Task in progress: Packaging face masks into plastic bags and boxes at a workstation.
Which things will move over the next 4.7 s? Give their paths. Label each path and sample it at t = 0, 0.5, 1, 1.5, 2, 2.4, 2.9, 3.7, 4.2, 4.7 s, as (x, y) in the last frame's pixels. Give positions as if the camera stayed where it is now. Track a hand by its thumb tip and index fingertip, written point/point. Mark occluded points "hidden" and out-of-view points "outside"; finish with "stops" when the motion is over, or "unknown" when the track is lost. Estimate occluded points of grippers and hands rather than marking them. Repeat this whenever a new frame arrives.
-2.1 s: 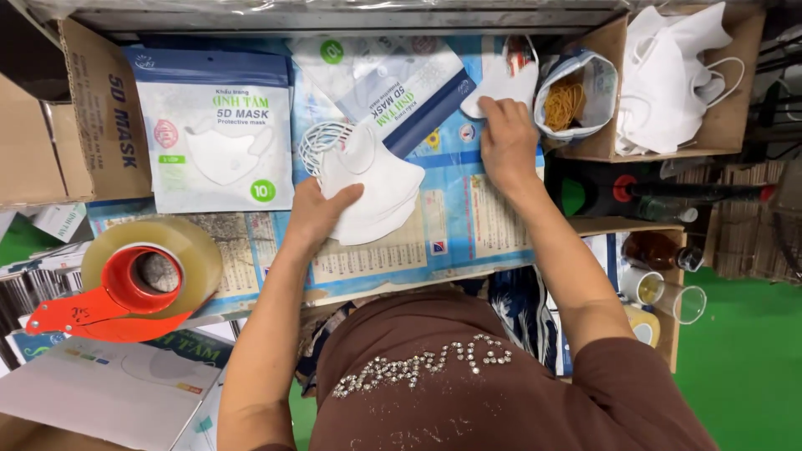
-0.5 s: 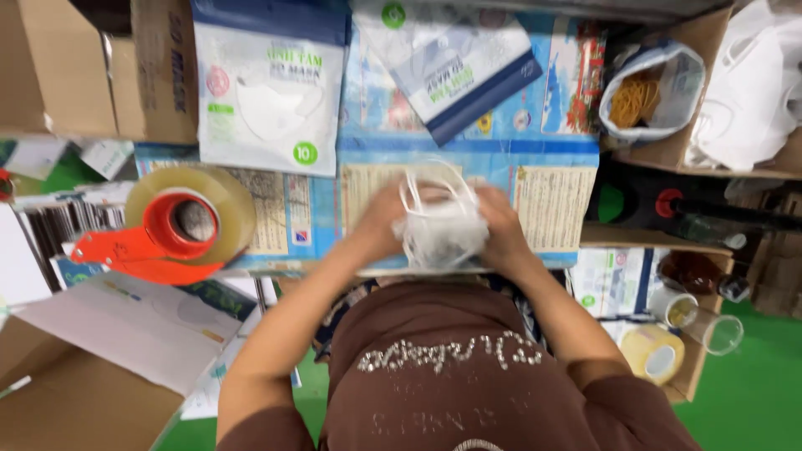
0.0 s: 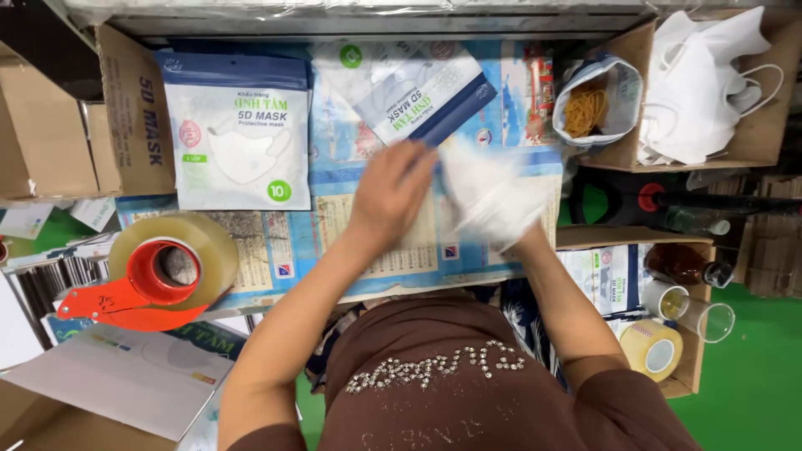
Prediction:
stack of white face masks: (491, 194) (514, 154) (510, 175) (502, 213) hidden hidden hidden hidden hidden hidden
blue-topped plastic mask bag: (424, 95) (426, 92) (413, 107) (435, 161) (464, 234) (467, 241) (446, 241) (218, 137) stops
left hand: (424, 182)/(433, 156) (431, 126)/(431, 123) (435, 139)/(430, 143) (493, 226)/(468, 203) (487, 246)/(477, 183) (477, 233)/(467, 227) (421, 206)/(414, 200) (223, 129)/(183, 101) (394, 191)/(376, 163) (397, 189)/(379, 156)
right hand: (469, 204)/(467, 177) (478, 170)/(482, 149) (466, 188)/(473, 161) (475, 216)/(485, 190) (482, 243)/(483, 241) (477, 235)/(481, 228) (496, 255)/(502, 260) (432, 263)/(429, 248) outside outside

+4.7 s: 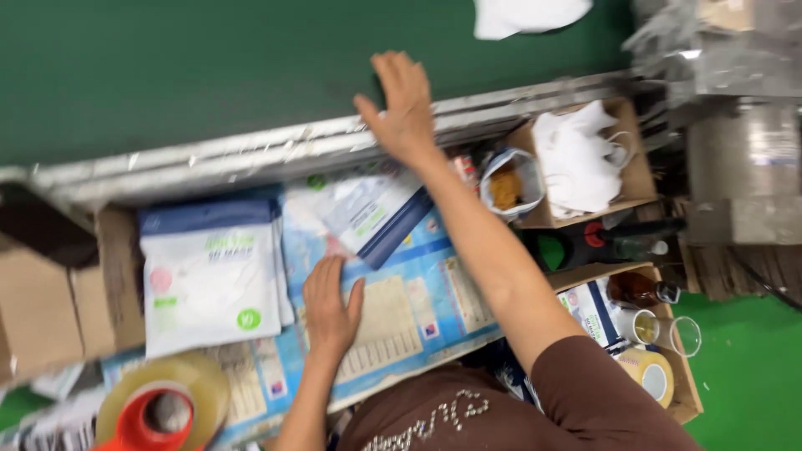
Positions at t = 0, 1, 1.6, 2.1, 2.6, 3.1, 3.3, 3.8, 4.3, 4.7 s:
stack of white face masks: (529, 15) outside (357, 269) (432, 292) (392, 322) (445, 232) (439, 239) (432, 234) (463, 268) (450, 309)
blue-topped plastic mask bag: (373, 210) (373, 210) (373, 210) (373, 210) (373, 210) (351, 219) (353, 212) (361, 218) (371, 244) (389, 290)
left hand: (359, 282)/(337, 258) (352, 280)/(336, 260) (350, 289)/(343, 269) (325, 339)/(360, 305) (398, 343)/(390, 317) (370, 256)/(365, 234) (365, 244)/(366, 237) (389, 255)/(384, 255) (412, 295)/(400, 283) (431, 323)/(418, 310)
right hand: (360, 102)/(377, 58) (452, 27)/outside (398, 311)/(393, 248) (430, 310)/(420, 289) (400, 329)/(392, 297) (421, 260)/(414, 244) (419, 255)/(413, 240) (414, 261)/(409, 250) (437, 287)/(433, 272) (450, 309)/(443, 297)

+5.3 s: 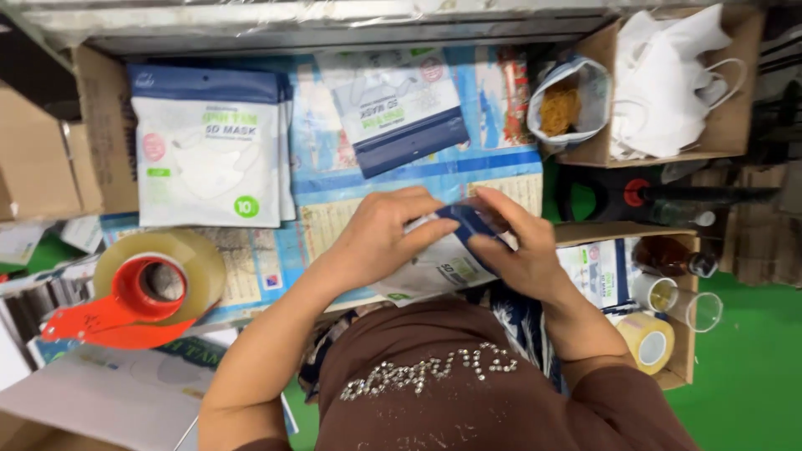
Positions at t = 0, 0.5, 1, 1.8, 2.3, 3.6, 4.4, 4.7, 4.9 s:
stack of white face masks: hidden hidden hidden hidden outside (395, 219) (486, 164) stops
blue-topped plastic mask bag: (441, 253) (464, 242) (448, 223) (197, 131) stops
blue-topped plastic mask bag: (399, 113) (399, 113) (399, 113) (399, 113) (399, 113) (399, 113) (399, 105) (401, 100) (398, 92)
left hand: (453, 235)/(453, 216) (460, 232)/(449, 222) (426, 219)/(403, 188) (221, 157)/(177, 135) (347, 224)/(341, 211) (400, 241)/(388, 208) (397, 154)/(399, 129) (400, 147)/(400, 141) (403, 128)/(405, 121)
right hand: (469, 238)/(468, 215) (460, 249)/(463, 242) (504, 246)/(502, 242) (423, 188)/(429, 132) outside (414, 246)/(417, 197) (456, 181)/(446, 167) stops

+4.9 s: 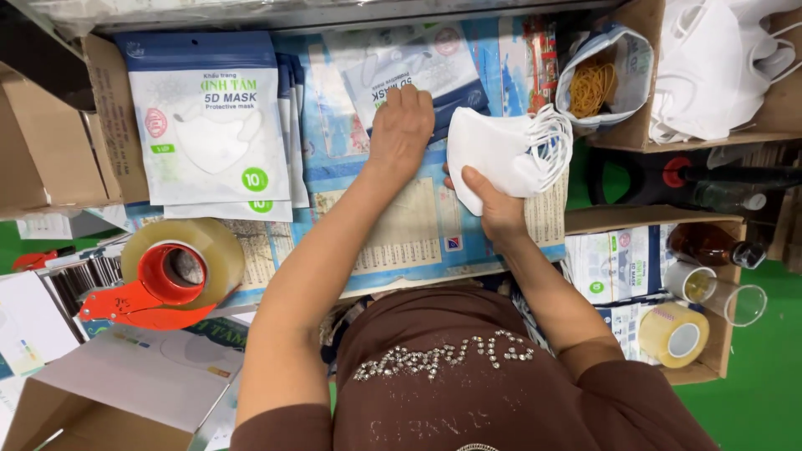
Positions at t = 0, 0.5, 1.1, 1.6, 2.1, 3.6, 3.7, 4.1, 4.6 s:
stack of white face masks: (504, 153) (505, 168) (518, 234) hidden hidden hidden hidden hidden hidden
stack of white face masks: hidden hidden hidden hidden hidden hidden outside outside (420, 230)
blue-topped plastic mask bag: (414, 83) (427, 95) (440, 218) (456, 255) (453, 252) (212, 146) stops
blue-topped plastic mask bag: hidden (369, 112) (369, 112) (369, 112) (369, 112) (399, 115) (402, 101) (433, 99) (414, 113)
left hand: (418, 121)/(420, 113) (432, 146)/(428, 142) (484, 253)/(477, 239) (466, 250)/(461, 218) (451, 233)/(443, 231) (410, 194)/(390, 157) (429, 188)/(398, 138) (444, 193)/(415, 146) (411, 232)/(404, 181)
right hand: (466, 174)/(462, 154) (464, 184)/(461, 170) (486, 235)/(490, 197) (477, 240)/(473, 231) (473, 261)/(476, 257) unknown

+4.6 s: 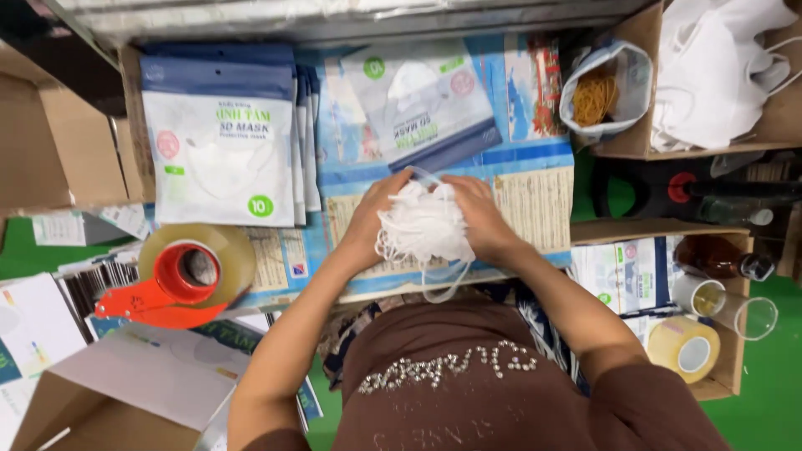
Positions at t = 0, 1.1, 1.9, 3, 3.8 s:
stack of white face masks: (426, 225) (457, 287) (539, 155) (485, 237) hidden
blue-topped plastic mask bag: (421, 106) (421, 106) (413, 100) (436, 186) (487, 250)
left hand: (417, 228)/(410, 177) (446, 275)/(458, 249) (432, 158)/(437, 145) (474, 231)/(463, 209) (477, 254)/(459, 253)
right hand: (444, 244)/(445, 191) (455, 256)/(450, 214) (504, 169)/(502, 150) (469, 229)/(465, 200) (493, 248)/(489, 236)

